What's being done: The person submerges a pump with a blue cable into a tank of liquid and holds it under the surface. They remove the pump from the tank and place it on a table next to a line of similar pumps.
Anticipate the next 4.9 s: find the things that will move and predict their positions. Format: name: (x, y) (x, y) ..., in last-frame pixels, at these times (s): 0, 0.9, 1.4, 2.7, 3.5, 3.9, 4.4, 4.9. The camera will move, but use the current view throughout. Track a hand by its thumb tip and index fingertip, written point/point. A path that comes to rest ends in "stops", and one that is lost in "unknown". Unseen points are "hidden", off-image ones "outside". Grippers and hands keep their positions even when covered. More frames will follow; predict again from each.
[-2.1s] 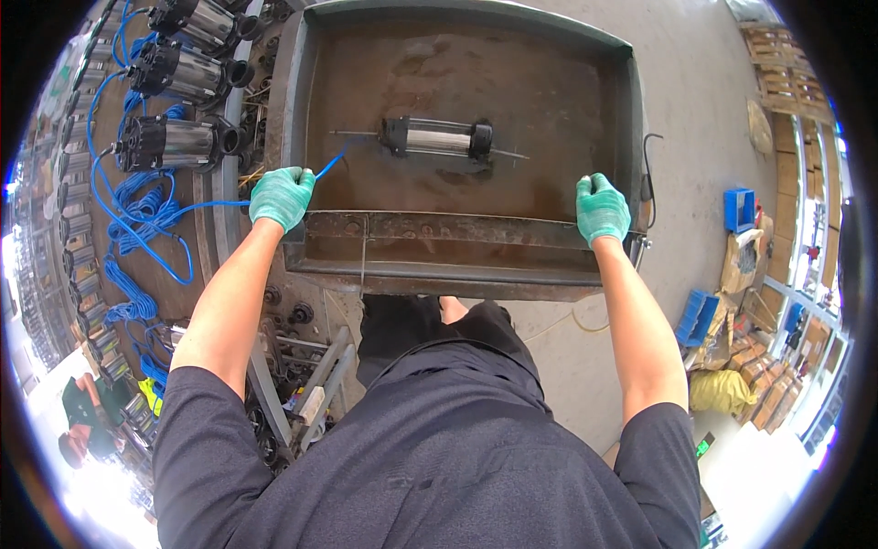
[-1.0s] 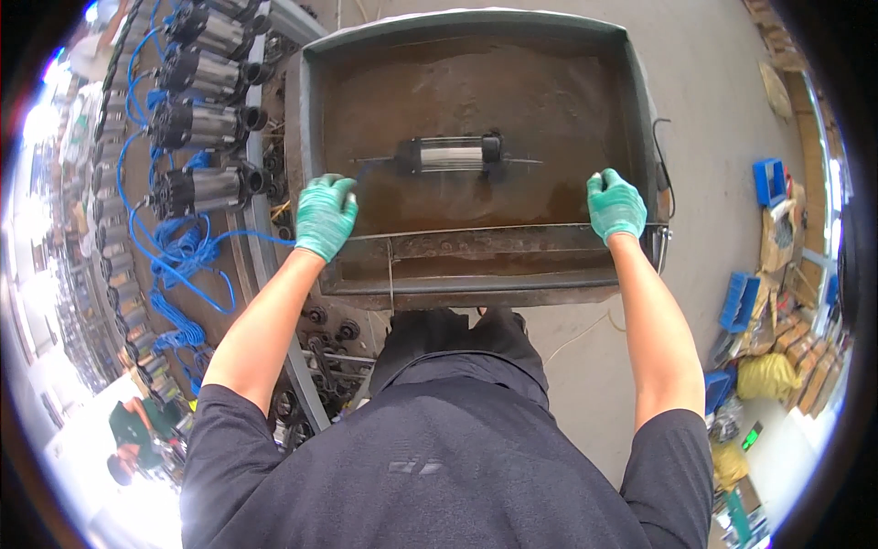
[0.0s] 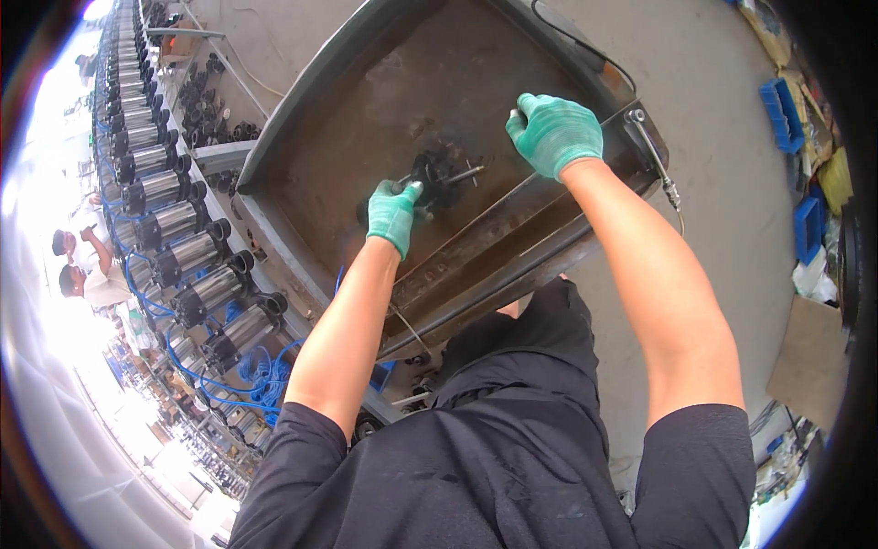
steel and black pump with blue cable: (412, 189) (405, 202) (404, 201) (388, 346) (454, 279) (465, 265) (464, 272) (470, 267)
metal plug rod: hidden hidden hidden (337, 399) (384, 332) (395, 319) (393, 328) (391, 328)
metal rod with brass air valve: (464, 174) (462, 194) (461, 193) (467, 304) (538, 235) (549, 226) (553, 230) (557, 219)
left hand: (419, 181)/(406, 188) (414, 200)/(402, 210) (415, 198)/(404, 208) (444, 321)/(424, 339) (359, 337)/(365, 333) (372, 316)/(383, 324) (380, 336)/(381, 327) (369, 333)/(375, 324)

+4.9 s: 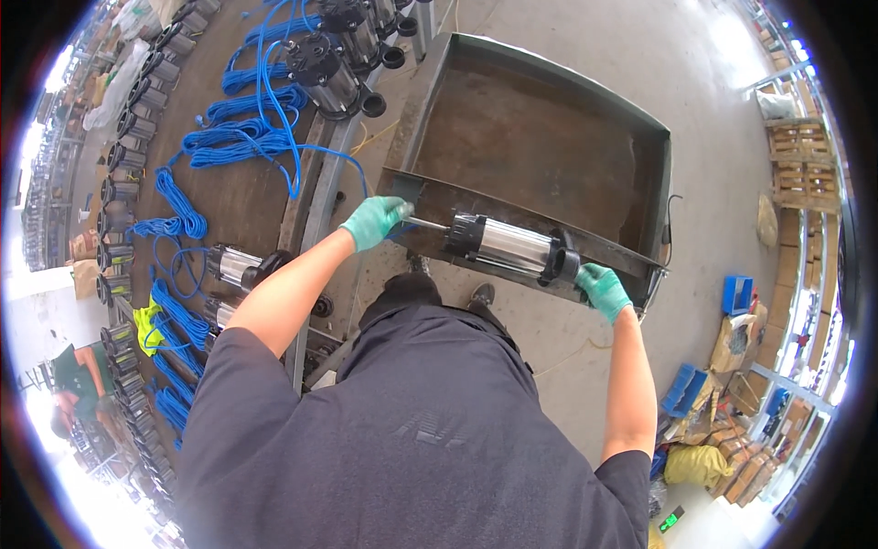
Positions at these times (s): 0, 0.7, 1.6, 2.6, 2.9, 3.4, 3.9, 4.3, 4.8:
steel and black pump with blue cable: (513, 248) (514, 247) (515, 247) (497, 243) (498, 243) (524, 240) (539, 245) (537, 241) (454, 224)
metal plug rod: (424, 222) (425, 224) (422, 220) (396, 187) (396, 187) hidden hidden hidden hidden
left hand: (413, 206)/(411, 206) (411, 221)/(412, 213) (403, 206)/(403, 219) (386, 245)/(367, 238) (401, 236)/(392, 239) (464, 232)/(456, 221) (489, 229)/(491, 215) (464, 200)/(455, 198) (346, 195)/(354, 204)
right hand: (575, 269)/(574, 271) (586, 265)/(581, 258) (579, 282)/(575, 277) (645, 301)/(651, 292) (623, 267)/(626, 266) (565, 253)/(569, 240) (557, 261)/(567, 246) (568, 255)/(574, 245) (512, 239)/(522, 229)

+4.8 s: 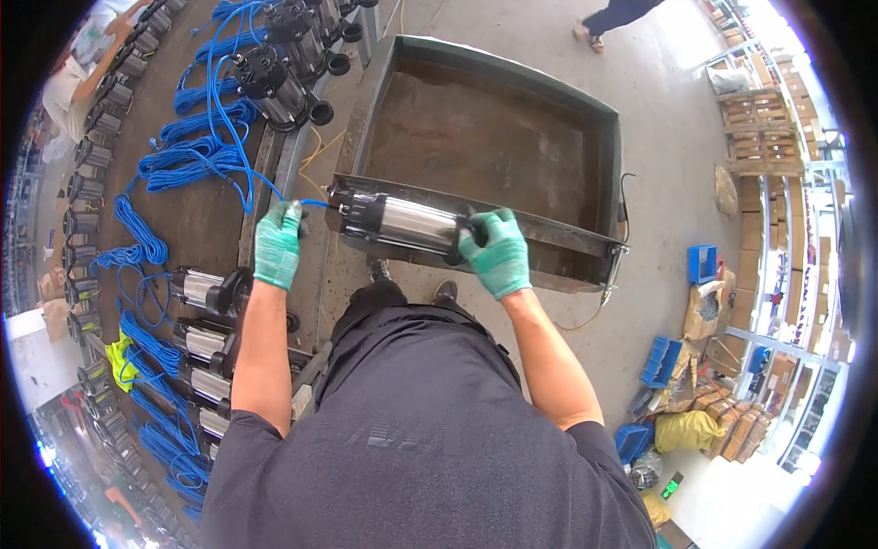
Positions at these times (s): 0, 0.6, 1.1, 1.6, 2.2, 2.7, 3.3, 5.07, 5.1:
steel and black pump with blue cable: (409, 224) (498, 236) (478, 230) (437, 232) (411, 212) (293, 220) (223, 231) stops
steel and black pump with blue cable: (274, 86) (274, 86) (274, 86) (274, 86) (274, 86) (274, 86) (274, 86) (449, 230) (455, 230)
left hand: (300, 204)/(308, 213) (425, 201)/(419, 192) (340, 212)/(329, 212) (240, 233)/(244, 222) (248, 155)/(249, 150) (182, 207)/(187, 191) (132, 238)/(127, 233) (348, 180)/(364, 208) (357, 186)/(372, 209)
right hand: (467, 232)/(476, 221) (517, 245)/(520, 234) (519, 250)/(511, 232) (500, 254)/(488, 217) (458, 239)/(449, 220) (321, 221)/(323, 211) (233, 222)/(251, 223) (521, 238)/(512, 216) (526, 236)/(519, 216)

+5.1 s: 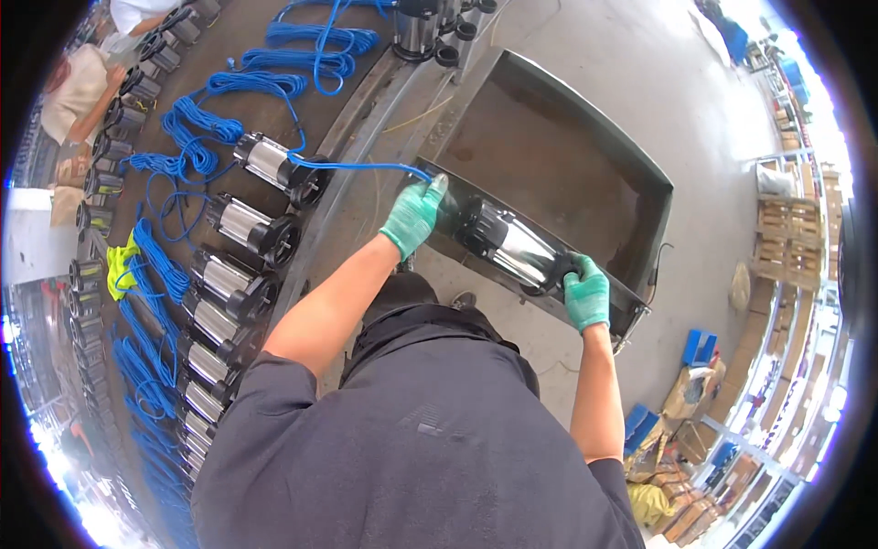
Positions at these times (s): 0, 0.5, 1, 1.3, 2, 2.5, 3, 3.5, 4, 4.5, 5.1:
steel and black pump with blue cable: (514, 247) (520, 257) (501, 243) (494, 240) (491, 236) (490, 237) (494, 239) (510, 245) (505, 242) (500, 238) (499, 237)
metal rod with brass air valve: hidden hidden hidden (631, 344) (601, 304) (600, 307) (591, 298) (584, 299) (578, 295) (596, 312) (584, 299)
left hand: (441, 176)/(446, 203) (450, 206)/(440, 220) (478, 243)/(455, 210) (473, 239)/(451, 210) (472, 237)/(448, 207) (471, 237)/(447, 209) (477, 239)/(451, 211) (485, 245)/(454, 215) (481, 240)/(451, 215) (478, 236)/(448, 207) (477, 237)/(447, 203)
right hand: (573, 272)/(572, 253) (567, 269)/(578, 260) (606, 343)/(615, 349) (613, 326)/(616, 327) (567, 290)/(564, 284) (566, 290)/(563, 283) (570, 280)/(561, 278) (575, 276)/(564, 274) (567, 267)/(555, 288) (574, 284)/(561, 290) (564, 278)/(559, 275)

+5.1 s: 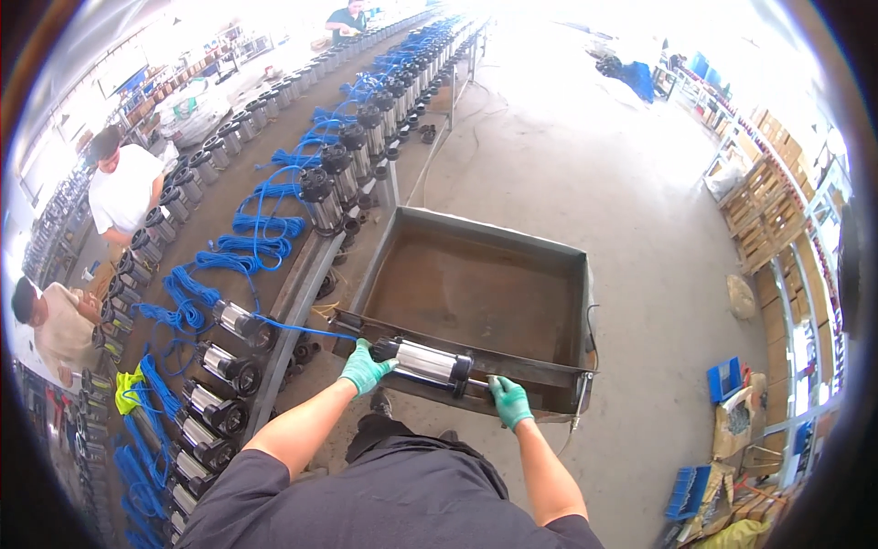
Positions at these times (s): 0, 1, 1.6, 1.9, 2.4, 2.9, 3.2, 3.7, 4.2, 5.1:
metal air chuck on hose: (582, 399) (582, 399) (582, 399) (582, 399) (596, 410) (579, 381) (526, 422) (506, 420) (506, 425) (585, 390)
right hand: (492, 379)/(491, 379) (491, 395)/(495, 366) (492, 394)/(496, 372) (495, 390)/(502, 372) (589, 431)/(603, 430) (578, 357)/(586, 362) (533, 388)/(530, 386) (518, 378)/(512, 383) (519, 383)/(519, 387) (585, 384)/(590, 389)

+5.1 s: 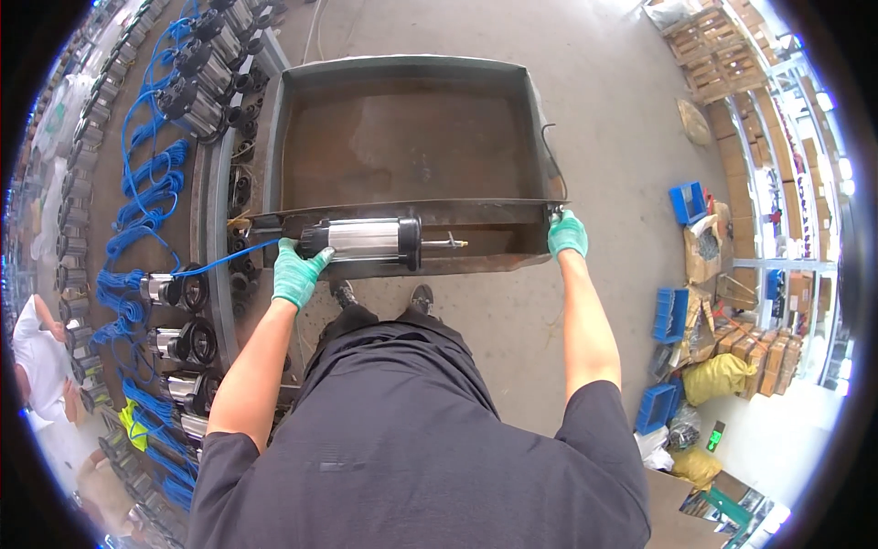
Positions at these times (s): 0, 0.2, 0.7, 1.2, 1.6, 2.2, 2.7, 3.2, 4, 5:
metal plug rod: (266, 229) (266, 229) (272, 228) (272, 225) (258, 237) (292, 242) stops
left hand: (330, 251)/(302, 241) (334, 251)/(306, 239) (262, 238)/(257, 219) (264, 222)/(263, 217) (253, 240)/(249, 233) (281, 236)/(287, 236) (287, 236)/(295, 244) (293, 253)/(297, 236) (279, 233)/(298, 225) (295, 247)/(287, 234)
right hand: (556, 213)/(562, 217) (556, 204)/(563, 212) (441, 199)/(447, 197) (407, 203)/(413, 203) (408, 204)/(413, 205) (408, 205)/(415, 206) (409, 205)/(416, 206) (408, 204)/(415, 205) (411, 203)/(418, 204) (400, 209)/(408, 213)

